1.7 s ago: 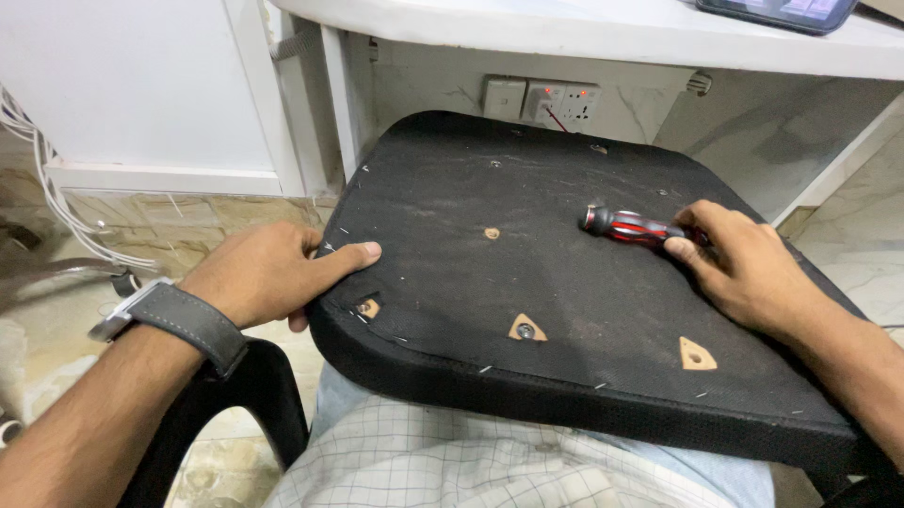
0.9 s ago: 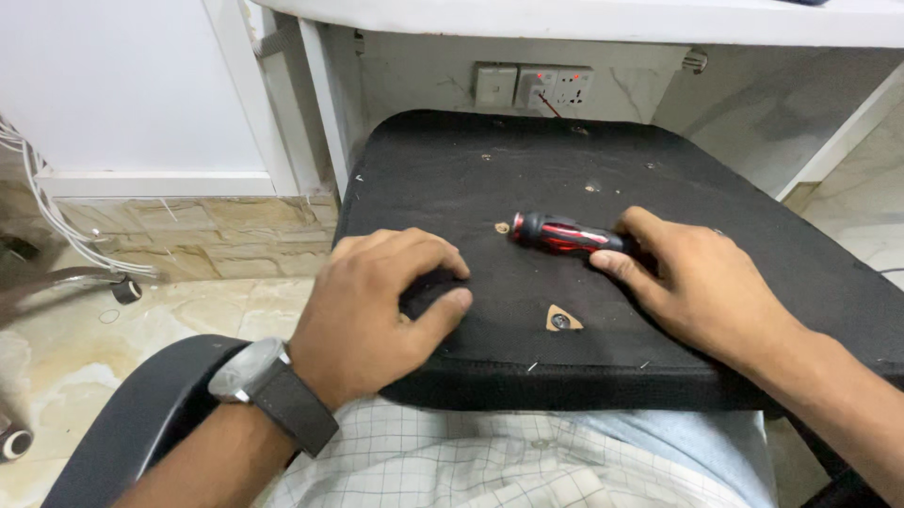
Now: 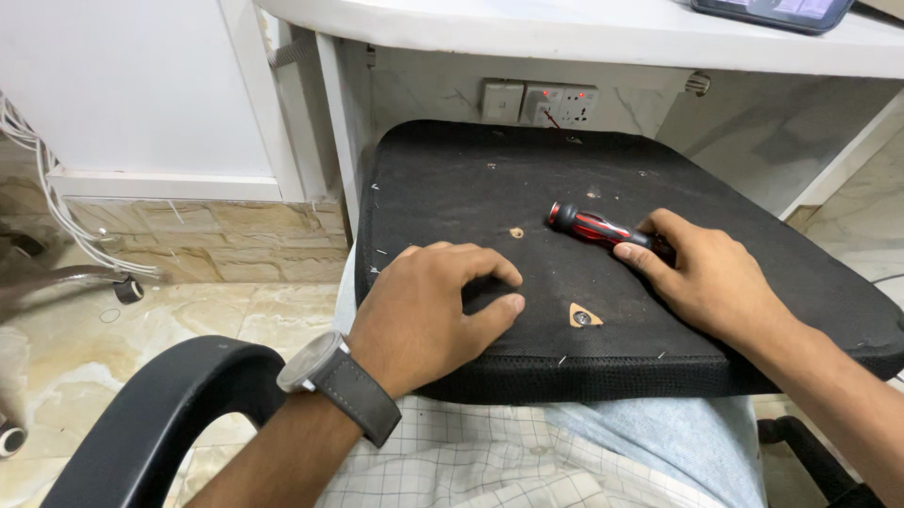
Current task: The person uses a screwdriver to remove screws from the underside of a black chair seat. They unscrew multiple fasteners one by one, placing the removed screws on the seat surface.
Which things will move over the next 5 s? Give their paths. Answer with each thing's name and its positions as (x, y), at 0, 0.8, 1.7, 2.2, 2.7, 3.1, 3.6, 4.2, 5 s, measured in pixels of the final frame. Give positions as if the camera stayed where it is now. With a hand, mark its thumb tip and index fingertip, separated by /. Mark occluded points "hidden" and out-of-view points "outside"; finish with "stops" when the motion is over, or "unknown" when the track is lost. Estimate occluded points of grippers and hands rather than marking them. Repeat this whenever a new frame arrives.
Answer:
red and black screwdriver: (612, 231) (601, 215) (603, 202) (665, 151) (651, 161) (681, 144) (676, 158) (657, 145) (640, 138)
black chair seat: (593, 254) (586, 272) (586, 265) stops
left hand: (511, 309)/(507, 291) (490, 258)/(479, 231) (515, 258)/(507, 218) (550, 299)/(551, 264) (543, 284)/(551, 246) (465, 236)/(439, 205) (568, 305)/(558, 292) (570, 300)/(552, 296) (574, 295)/(554, 290)
right hand: (622, 250)/(648, 243) (610, 235)/(637, 224) (622, 227)/(645, 216) (651, 173)/(642, 194) (653, 176)/(642, 194) (641, 168)/(645, 173) (616, 208)/(629, 195) (601, 223)/(582, 238) (595, 239)/(571, 236)

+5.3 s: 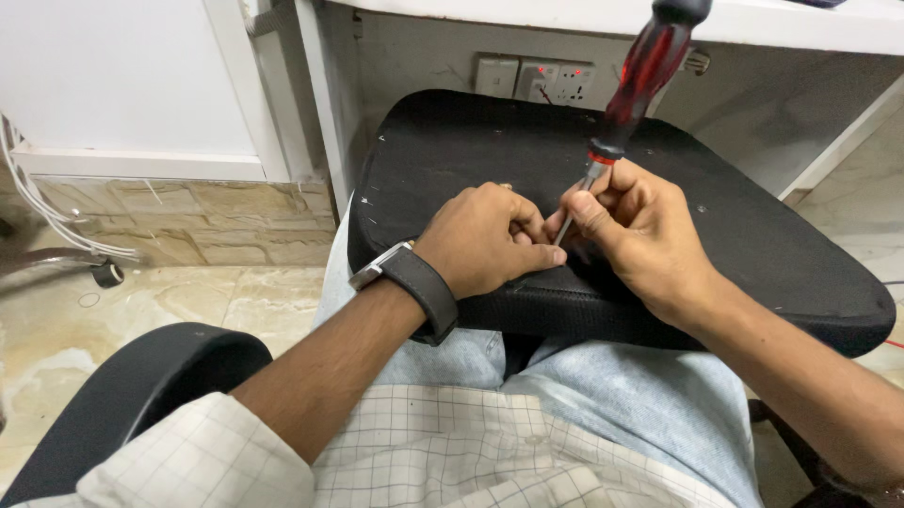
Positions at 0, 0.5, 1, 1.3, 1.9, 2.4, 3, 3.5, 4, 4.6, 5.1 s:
red and black screwdriver: (634, 96) (635, 94) (632, 91) (635, 94) (634, 90) (695, 80) (646, 88) (631, 99) stops
right hand: (577, 195)/(570, 206) (581, 197)/(569, 205) (578, 201)/(566, 207) (569, 203)/(577, 211) (573, 197)/(569, 206) (609, 166)/(612, 172) (575, 197)/(573, 196) (567, 209)/(572, 218) (569, 196)/(564, 204) (568, 204)/(568, 208) (570, 199)/(549, 193)

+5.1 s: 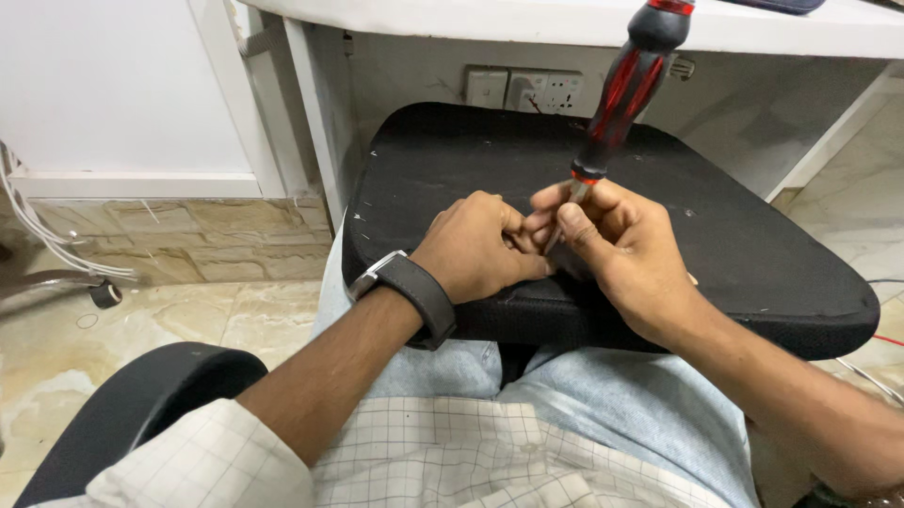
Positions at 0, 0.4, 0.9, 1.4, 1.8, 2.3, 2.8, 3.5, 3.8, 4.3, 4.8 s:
red and black screwdriver: (620, 110) (623, 123) (635, 112) (630, 122) (653, 132) (628, 117) (608, 110) (605, 107) (596, 112) (607, 115) (590, 112)
left hand: (550, 272)/(527, 267) (557, 268)/(526, 268) (555, 271)/(541, 266) (565, 260)/(542, 257) (558, 267)/(552, 254) (563, 240)/(557, 237) (563, 241)/(555, 240) (563, 219)/(564, 231) (559, 224)/(559, 245) (558, 236)/(560, 253) (555, 238)/(559, 252)
right hand: (560, 212)/(541, 206) (548, 219)/(560, 231) (579, 181)/(561, 154) (589, 181)/(569, 181) (595, 159)/(567, 129) (587, 168)/(590, 157) (587, 162)/(576, 126) (616, 53)/(592, 37) (563, 52)/(626, 84) (567, 55)/(585, 79) (551, 74)/(608, 97)

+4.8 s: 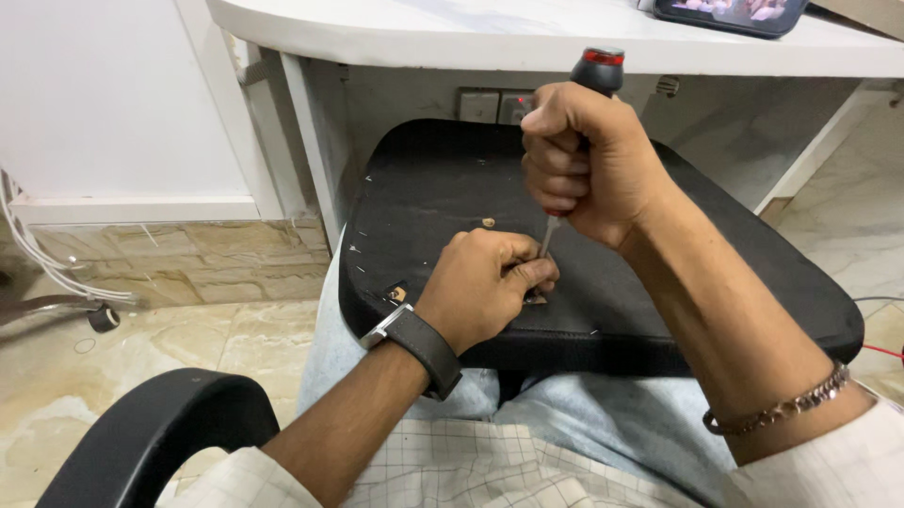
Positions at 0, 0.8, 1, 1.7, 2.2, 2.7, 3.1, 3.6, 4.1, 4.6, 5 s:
red and black screwdriver: (575, 152) (584, 154) (603, 160) (573, 166) (572, 166) (567, 158) (557, 141) (588, 138) (574, 130) (578, 147) (558, 143)
left hand: (547, 267)/(551, 279) (549, 265)/(549, 267) (544, 266)/(548, 270) (549, 267)/(551, 275) (539, 271)/(546, 282) (545, 269)/(547, 277) (540, 261)/(544, 272) (541, 265)/(547, 263) (548, 263)/(547, 266) (552, 270)/(534, 276) (553, 278)/(524, 279)
right hand: (537, 118)/(592, 138) (544, 109)/(591, 135) (572, 88)/(590, 106) (520, 137)/(550, 154) (514, 101)/(538, 132) (514, 129)/(536, 146) (531, 144)/(522, 132) (535, 181)/(564, 150) (529, 181)/(550, 163) (527, 113)/(562, 167) (521, 166)/(580, 156)

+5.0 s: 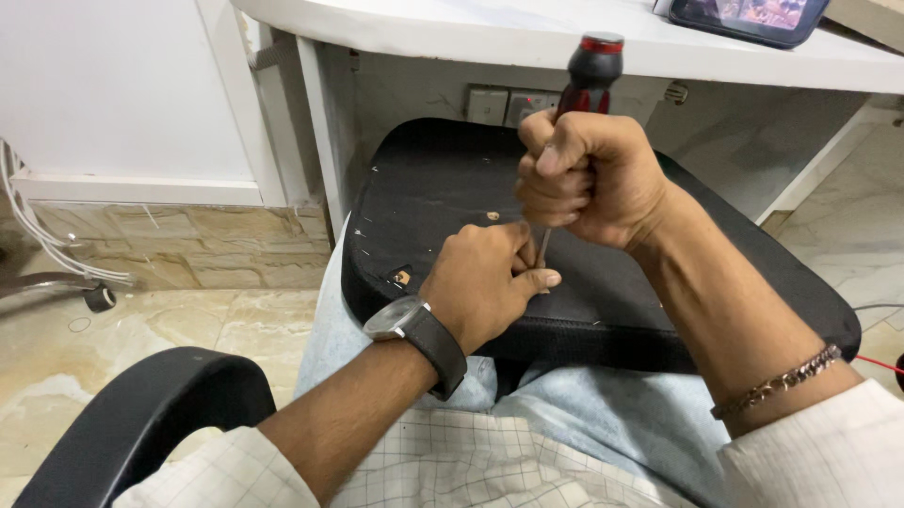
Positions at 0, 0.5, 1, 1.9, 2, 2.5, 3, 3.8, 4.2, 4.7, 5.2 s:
red and black screwdriver: (572, 138) (544, 121) (567, 126) (631, 131) (648, 140) (627, 127) (629, 124) (640, 129) (622, 125) (630, 127) (635, 128)
left hand: (559, 277)/(529, 277) (549, 267)/(523, 266) (554, 254)/(535, 269) (547, 272)/(534, 270) (548, 274)/(534, 276) (552, 272)/(544, 274) (553, 273)/(543, 270) (555, 275)/(542, 265) (554, 279)/(537, 273) stops
right hand: (533, 161)/(593, 153) (523, 164)/(562, 143) (556, 191)/(550, 170) (559, 230)/(547, 227) (561, 227)/(562, 229) (564, 228)/(544, 226) (567, 229)/(552, 239) (564, 233)/(564, 247) (561, 237)/(542, 233) (563, 230)/(546, 234) (564, 231)/(556, 242)

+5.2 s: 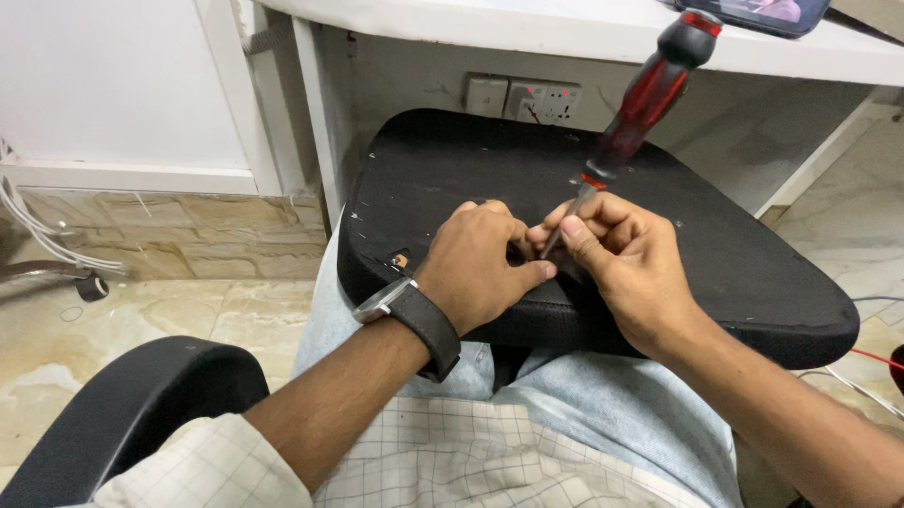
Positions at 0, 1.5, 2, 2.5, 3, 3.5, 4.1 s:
red and black screwdriver: (638, 116) (649, 120) (649, 121) (612, 111) (615, 106) (645, 113) (643, 115)
right hand: (565, 220)/(556, 231) (563, 222)/(560, 233) (560, 225)/(555, 231) (557, 227)/(533, 232) (560, 219)/(549, 230) (557, 227)/(558, 236) (551, 231)/(556, 238)

